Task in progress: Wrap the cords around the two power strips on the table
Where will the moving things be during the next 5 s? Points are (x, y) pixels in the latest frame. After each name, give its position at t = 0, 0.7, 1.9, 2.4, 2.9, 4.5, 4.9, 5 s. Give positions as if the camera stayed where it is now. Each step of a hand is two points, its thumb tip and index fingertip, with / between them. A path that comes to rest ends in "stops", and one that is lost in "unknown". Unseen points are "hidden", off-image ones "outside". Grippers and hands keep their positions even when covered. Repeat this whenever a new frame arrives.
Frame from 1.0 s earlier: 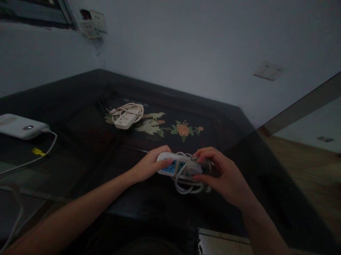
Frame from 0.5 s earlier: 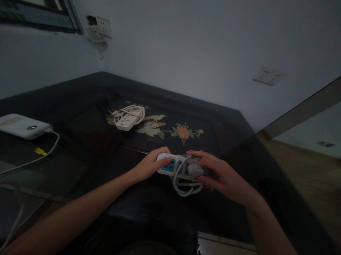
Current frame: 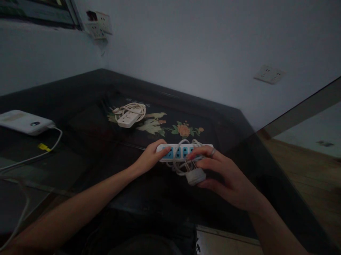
white power strip with blue sockets: (184, 152) (185, 156) (182, 144) (184, 147) (184, 149) (146, 123) stops
left hand: (171, 148)/(167, 152) (173, 152)/(169, 153) (172, 144)/(167, 145) (173, 147)/(169, 146) (173, 147)/(169, 148) (132, 117)/(128, 122) (137, 119)/(133, 108) (136, 120)/(133, 110)
right hand: (196, 182)/(193, 176) (198, 158)/(202, 157) (184, 153)/(187, 148) (195, 147)/(203, 140) (176, 137)/(173, 134) (148, 139)/(154, 124) (141, 134)/(148, 121) (139, 136)/(147, 122)

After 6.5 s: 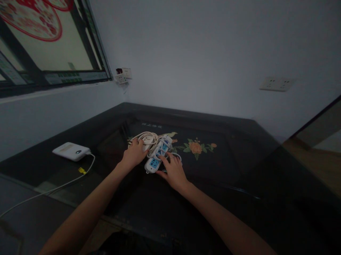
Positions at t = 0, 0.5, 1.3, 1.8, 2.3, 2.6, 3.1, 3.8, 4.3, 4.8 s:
left hand: (148, 149)/(144, 143) (149, 147)/(144, 139) (197, 192)/(195, 195) (197, 192)/(195, 195) (196, 195)/(203, 194) (194, 197)/(202, 198) (194, 197)/(201, 200) (194, 198)/(200, 200) (194, 198)/(202, 198) (195, 198)/(204, 197)
right hand: (157, 172)/(159, 156) (150, 165)/(159, 149) (194, 177)/(182, 174) (194, 178)/(183, 172) (191, 177)/(183, 177) (189, 179)/(181, 178) stops

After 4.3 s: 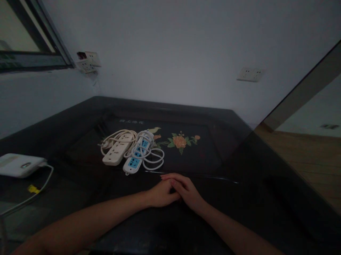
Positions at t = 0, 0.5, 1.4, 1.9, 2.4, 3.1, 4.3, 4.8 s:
white power strip with blue sockets: (139, 153) (139, 153) (139, 153) (139, 153) (139, 153) (139, 153) (144, 152) (188, 146)
left hand: (178, 196)/(187, 194) (179, 196)/(188, 194) (179, 197)/(186, 194) (179, 197)/(187, 193) (180, 198)/(188, 194) (136, 161)/(140, 161) unknown
right hand: (170, 181)/(162, 180) (170, 181)/(162, 180) (170, 181)/(162, 180) (170, 181)/(162, 179) (170, 181)/(162, 179) (179, 152)/(174, 156) (149, 131)/(149, 128) (207, 141)/(212, 134)

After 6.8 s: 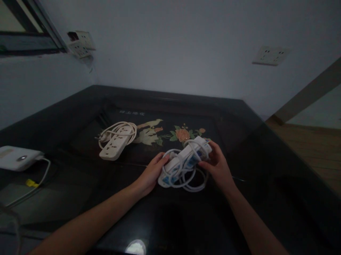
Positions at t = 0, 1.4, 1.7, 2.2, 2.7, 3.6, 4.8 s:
white power strip with blue sockets: (184, 162) (179, 170) (179, 170) (183, 164) (186, 160) (187, 157) (199, 147)
left hand: (171, 155)/(171, 158) (174, 156)/(174, 155) (170, 158)/(170, 145) (181, 190)/(193, 174) (176, 174)/(182, 170) (178, 185)/(190, 169) (172, 156)/(175, 153)
right hand: (195, 162)/(202, 142) (191, 164)/(199, 146) (193, 159)/(199, 149) (189, 162)/(197, 150) (199, 155)/(206, 146) (203, 152)/(208, 144) (231, 145)/(221, 137)

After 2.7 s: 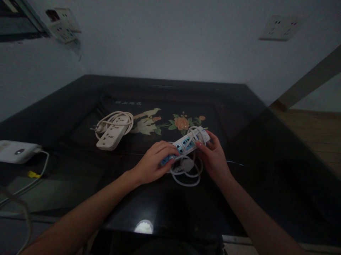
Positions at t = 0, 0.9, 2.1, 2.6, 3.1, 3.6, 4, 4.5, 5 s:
white power strip with blue sockets: (184, 146) (185, 144) (197, 132) (201, 132) (205, 130) (197, 135) (194, 137) (194, 135) (188, 143)
left hand: (174, 160)/(180, 156) (177, 171)/(189, 155) (170, 143)/(173, 140) (181, 164)/(184, 158) (177, 182)/(186, 171) (176, 171)/(183, 161) (172, 158)/(168, 162) (167, 142)/(163, 148) (175, 156)/(174, 151)
right hand: (197, 141)/(206, 132) (202, 138)/(207, 130) (231, 128)/(221, 121) (226, 131)/(229, 127) (230, 131)/(235, 127) (222, 132)/(227, 124) (219, 132)/(223, 126) (220, 132)/(224, 126) (212, 136)/(215, 126)

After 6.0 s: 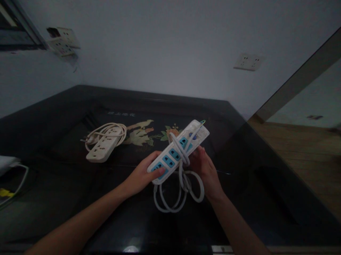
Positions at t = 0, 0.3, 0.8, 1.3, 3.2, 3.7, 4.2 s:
white power strip with blue sockets: (178, 152) (170, 143) (161, 134) (165, 140) (158, 149) (148, 177) (150, 154)
left hand: (167, 168)/(168, 160) (159, 160)/(160, 152) (151, 149)/(153, 142) (157, 152)/(158, 147) unknown
right hand: (202, 149)/(189, 144) (185, 155)/(182, 153) (188, 155)/(186, 158) (213, 151)/(211, 158) (199, 149)/(193, 144) (193, 151)/(190, 147) (164, 159)/(164, 149)

